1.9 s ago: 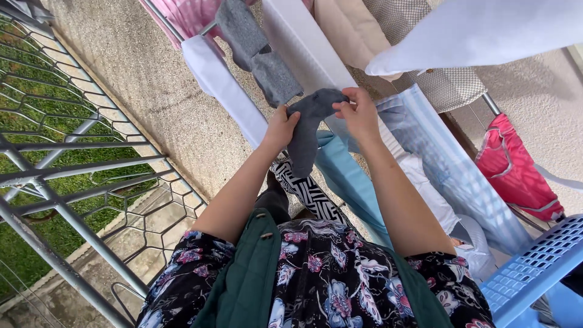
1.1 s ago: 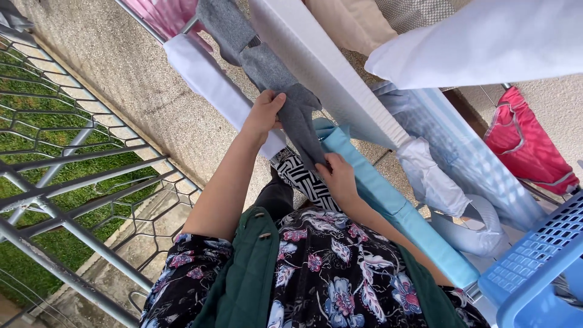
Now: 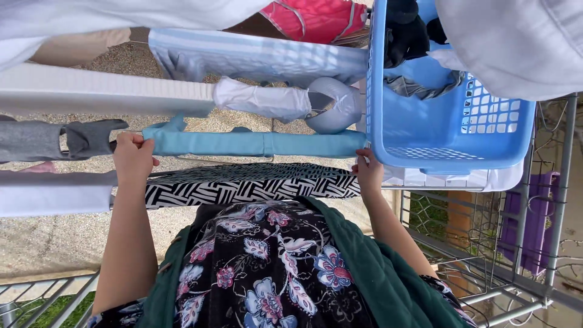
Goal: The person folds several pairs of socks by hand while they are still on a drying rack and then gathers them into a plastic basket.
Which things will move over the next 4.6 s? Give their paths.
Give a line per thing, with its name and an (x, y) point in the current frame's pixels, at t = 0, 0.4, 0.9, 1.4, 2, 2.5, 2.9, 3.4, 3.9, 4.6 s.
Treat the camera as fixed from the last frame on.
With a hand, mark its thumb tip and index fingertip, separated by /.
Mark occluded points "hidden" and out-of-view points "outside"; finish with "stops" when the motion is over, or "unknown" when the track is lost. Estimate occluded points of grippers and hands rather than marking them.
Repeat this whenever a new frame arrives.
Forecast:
dark gray sock: (422, 89) (422, 89) (422, 89) (403, 85) (427, 96) (297, 142) (212, 148) (207, 147) (204, 143) (198, 151)
turquoise garment: (257, 143) (273, 146) (270, 144) (268, 150) stops
left hand: (149, 143)/(140, 141) (172, 139)/(170, 140) (171, 141)/(169, 140) (157, 142)/(152, 140) (170, 133)/(167, 130) (218, 127)/(217, 123) (211, 140)/(209, 130) (208, 143)/(199, 136) (164, 142)/(167, 145) (154, 132)/(158, 133)
right hand: (363, 158)/(358, 152) (372, 153)/(370, 153) (351, 174)/(356, 170) (411, 81)/(409, 78) (408, 89)/(407, 83) (284, 120)/(283, 114) (215, 129)/(211, 117) (208, 132)/(210, 133) (228, 119)/(229, 123) (216, 150)/(208, 132)

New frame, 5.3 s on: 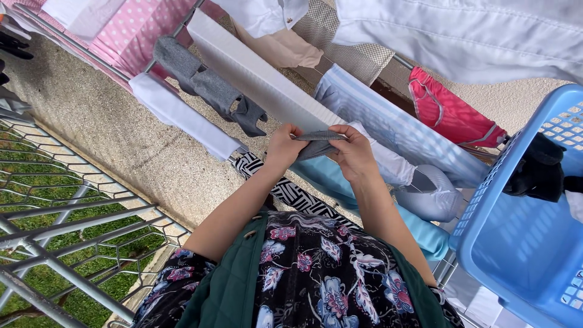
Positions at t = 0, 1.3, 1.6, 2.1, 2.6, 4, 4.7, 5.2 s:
dark gray sock: (317, 144) (304, 147) (307, 146) (310, 146) (302, 147) (309, 144) stops
left hand: (308, 140)/(302, 135) (293, 138)/(288, 139) (298, 143)/(292, 140) (302, 151)/(298, 143) (288, 139)/(284, 139) (299, 140)/(291, 140) (312, 144)/(305, 150) (293, 137)/(290, 142)
right hand: (329, 140)/(331, 129) (311, 142)/(316, 135) (314, 148)/(320, 137) (319, 140)/(325, 137) (310, 145)/(314, 134) (310, 142)/(318, 141) (325, 137)/(328, 136) (320, 140)/(326, 143)

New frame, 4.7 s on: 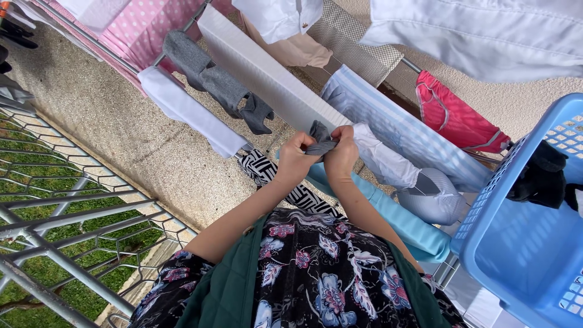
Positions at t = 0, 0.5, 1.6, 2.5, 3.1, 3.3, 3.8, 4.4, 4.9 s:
dark gray sock: (320, 140) (316, 139) (312, 150) (303, 139) (310, 140) (320, 140) (325, 139) (326, 133) (328, 124)
left hand: (321, 144)/(313, 149) (301, 136)/(299, 141) (302, 160)/(308, 144) (310, 143)/(312, 134) (314, 138)/(319, 136) (299, 116)/(307, 139) (290, 137)/(289, 134) (253, 130)/(238, 120) (240, 107)/(236, 103)
right hand: (332, 137)/(335, 136) (328, 140)/(334, 142) (327, 114)/(322, 129) (340, 121)/(325, 137) (339, 122)/(333, 130) (365, 119)/(358, 124) (396, 112)/(394, 115) (423, 114)/(426, 113) (433, 108)/(433, 109)

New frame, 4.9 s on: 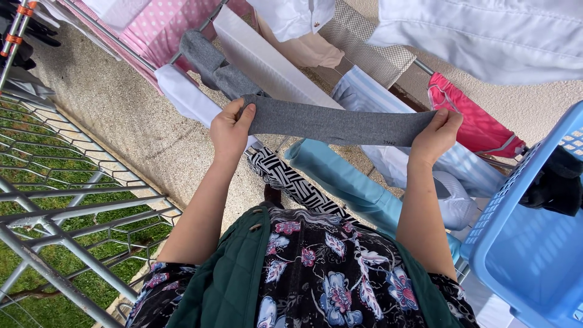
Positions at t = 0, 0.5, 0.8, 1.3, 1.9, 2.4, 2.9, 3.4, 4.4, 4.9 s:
dark gray sock: (337, 125) (339, 135) (325, 139) (314, 141) (313, 135) (288, 138) (278, 140) (277, 137) (278, 137) (292, 128)
left hand: (250, 106)/(247, 101) (283, 146)/(280, 141) (286, 150)/(281, 150) (296, 155)/(305, 125) (294, 154)/(294, 149) (275, 152)/(273, 144) (263, 148)/(261, 140) (257, 136)/(253, 129) (262, 147)/(255, 136) (277, 135)/(277, 134)
right hand: (444, 111)/(445, 113) (396, 94)/(394, 102) (346, 108)/(345, 111) (322, 128)/(317, 117) (359, 90)/(361, 85) (303, 106)/(295, 104) (313, 126)/(312, 123) (312, 133)/(314, 135) (277, 140)/(275, 138) (291, 167)/(290, 165)

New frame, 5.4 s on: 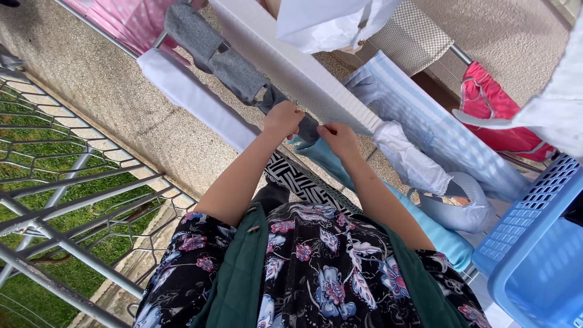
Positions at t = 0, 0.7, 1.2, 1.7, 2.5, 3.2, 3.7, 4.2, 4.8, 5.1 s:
black sock: hidden hidden hidden hidden hidden hidden hidden outside outside (457, 228)
left hand: (301, 113)/(299, 120) (289, 115)/(291, 118) (260, 103)/(252, 97) (291, 122)/(289, 116) (318, 118)/(319, 116) (374, 146)/(374, 144) (365, 157)/(364, 154) (368, 163)/(367, 160) (469, 289)/(489, 234) (455, 225)/(452, 204)
right hand: (316, 128)/(320, 128) (329, 131)/(332, 126) (322, 145)/(323, 138) (328, 150)/(330, 147) (371, 186)/(370, 182) (489, 251)/(493, 248) outside outside outside outside/(563, 192)

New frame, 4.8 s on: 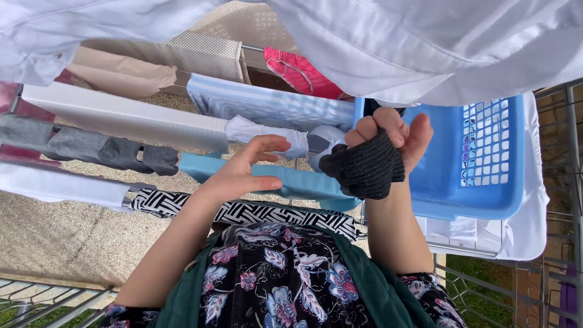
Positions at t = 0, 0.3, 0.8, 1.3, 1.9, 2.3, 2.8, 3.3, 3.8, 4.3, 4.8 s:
black sock: (366, 166) (242, 144) (188, 148) (169, 150) (221, 137) (201, 152) (214, 144) (217, 148) (200, 149) (204, 131) (76, 159)
left hand: (285, 185)/(284, 139) (255, 146)/(248, 133) (170, 124)/(158, 117) (124, 121)/(116, 106) (136, 146)/(133, 132) (200, 153)/(191, 145) (194, 138)/(179, 121) (206, 144)/(204, 142) (158, 110)/(164, 118) (168, 134)/(160, 137) (70, 116)/(83, 124)
right hand: (428, 120)/(396, 145) (281, 93)/(265, 76) (222, 136)/(218, 154) (209, 166)/(211, 168) (208, 120)/(201, 110) (208, 148)/(202, 123) (222, 117)/(222, 125) (208, 124)/(206, 128) (238, 172)/(240, 165) (262, 100)/(256, 100) (215, 100)/(212, 95)

